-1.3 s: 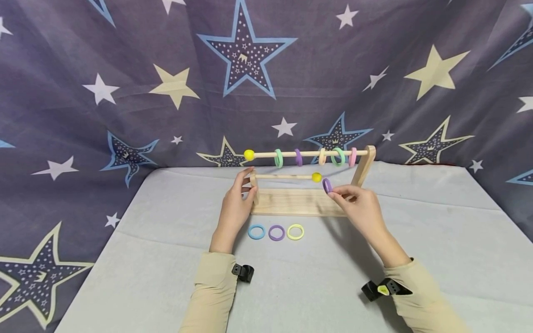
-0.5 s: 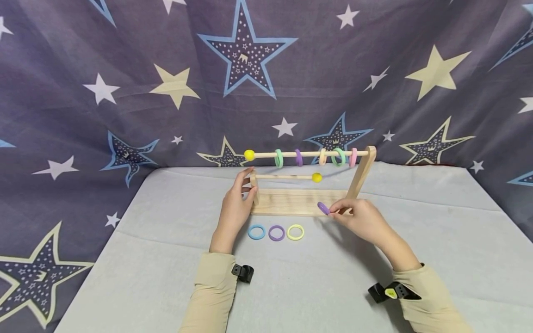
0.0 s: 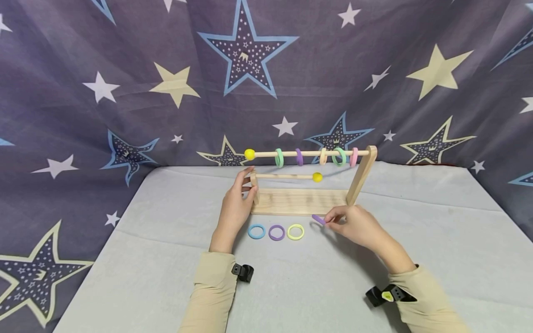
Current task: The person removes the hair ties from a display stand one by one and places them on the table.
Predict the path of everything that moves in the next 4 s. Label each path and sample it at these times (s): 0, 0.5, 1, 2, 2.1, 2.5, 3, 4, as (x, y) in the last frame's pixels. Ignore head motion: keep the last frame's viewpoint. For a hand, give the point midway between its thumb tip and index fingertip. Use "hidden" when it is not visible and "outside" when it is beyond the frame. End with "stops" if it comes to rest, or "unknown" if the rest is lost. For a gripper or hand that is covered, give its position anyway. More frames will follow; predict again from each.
purple hair tie: (319, 220) (316, 227) (314, 232) stops
right hand: (321, 224) (317, 231) (315, 235) (319, 211) (321, 207) (331, 195) (345, 186) (365, 178)

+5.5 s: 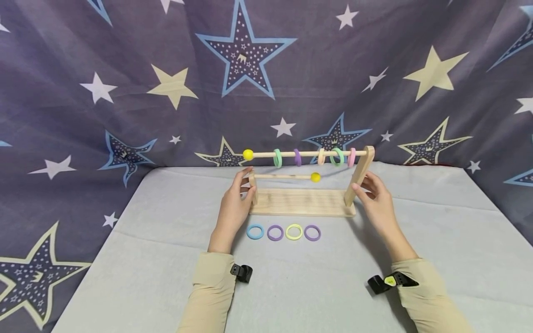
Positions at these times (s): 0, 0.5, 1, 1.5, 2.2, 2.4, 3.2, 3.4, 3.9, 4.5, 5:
mint green hair tie: (277, 158) (277, 158) (277, 158) (277, 158) (277, 158) (277, 158) (277, 158) (276, 158) (269, 158) (257, 157) (248, 156)
left hand: (248, 177) (249, 177) (243, 172) (248, 171) (267, 169) (271, 166) (273, 164) (270, 164) (262, 163) (247, 162) (241, 161)

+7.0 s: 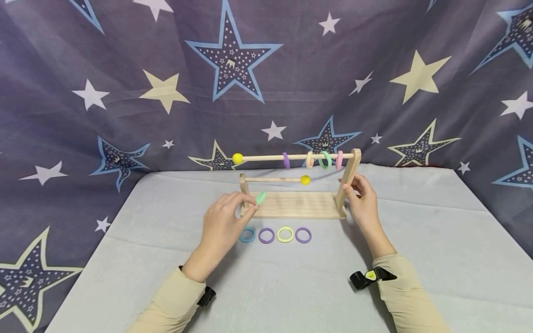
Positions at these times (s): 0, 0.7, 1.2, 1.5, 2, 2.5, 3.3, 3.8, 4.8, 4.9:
mint green hair tie: (261, 199) (286, 229) (300, 243) (305, 248) (308, 253) stops
left hand: (251, 205) (277, 232) (289, 243) (295, 248) (298, 253) (297, 255) (303, 231) (296, 206) (281, 174) (281, 172)

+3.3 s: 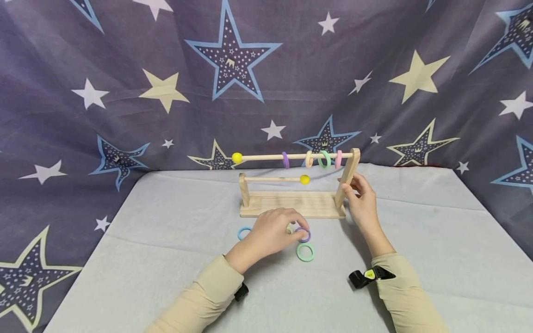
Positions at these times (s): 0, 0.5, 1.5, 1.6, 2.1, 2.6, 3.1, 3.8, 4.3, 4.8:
purple hair tie: (286, 160) (286, 160) (286, 160) (286, 160) (286, 160) (285, 160) (279, 160) (267, 159) (255, 160) (244, 160)
left hand: (302, 231) (296, 206) (281, 173) (280, 172) (281, 167) (281, 167) (275, 167) (259, 166) (247, 167) (236, 166)

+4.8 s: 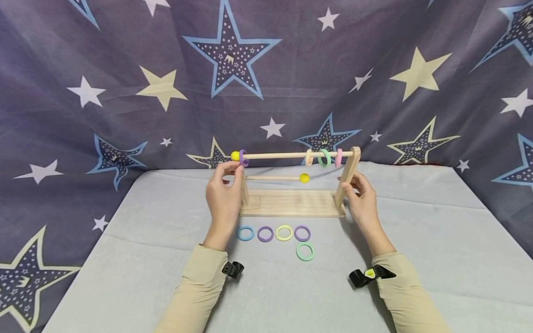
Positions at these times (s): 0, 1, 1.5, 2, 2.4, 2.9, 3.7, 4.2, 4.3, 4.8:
purple hair tie: (243, 158) (233, 159) (232, 164) (240, 173) (250, 183) (262, 203) (275, 229) (280, 236) (280, 237) (285, 245)
left hand: (235, 165) (229, 168) (229, 171) (235, 181) (243, 191) (253, 211) (265, 234) (269, 240) (270, 240) (272, 246)

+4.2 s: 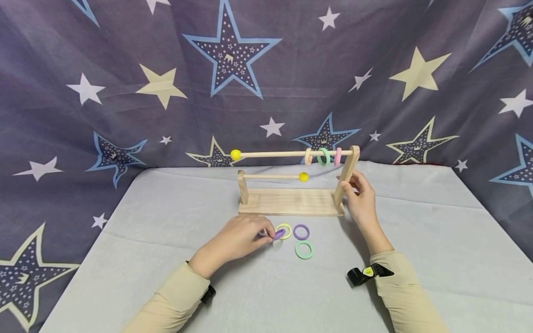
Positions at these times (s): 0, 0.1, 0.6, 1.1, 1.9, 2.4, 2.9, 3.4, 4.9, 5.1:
purple hair tie: (279, 235) (279, 236) (284, 243) (285, 246) stops
left hand: (268, 238) (269, 239) (271, 245) (275, 249) (277, 243) (284, 231) (288, 214) (292, 190) (301, 162) (300, 162)

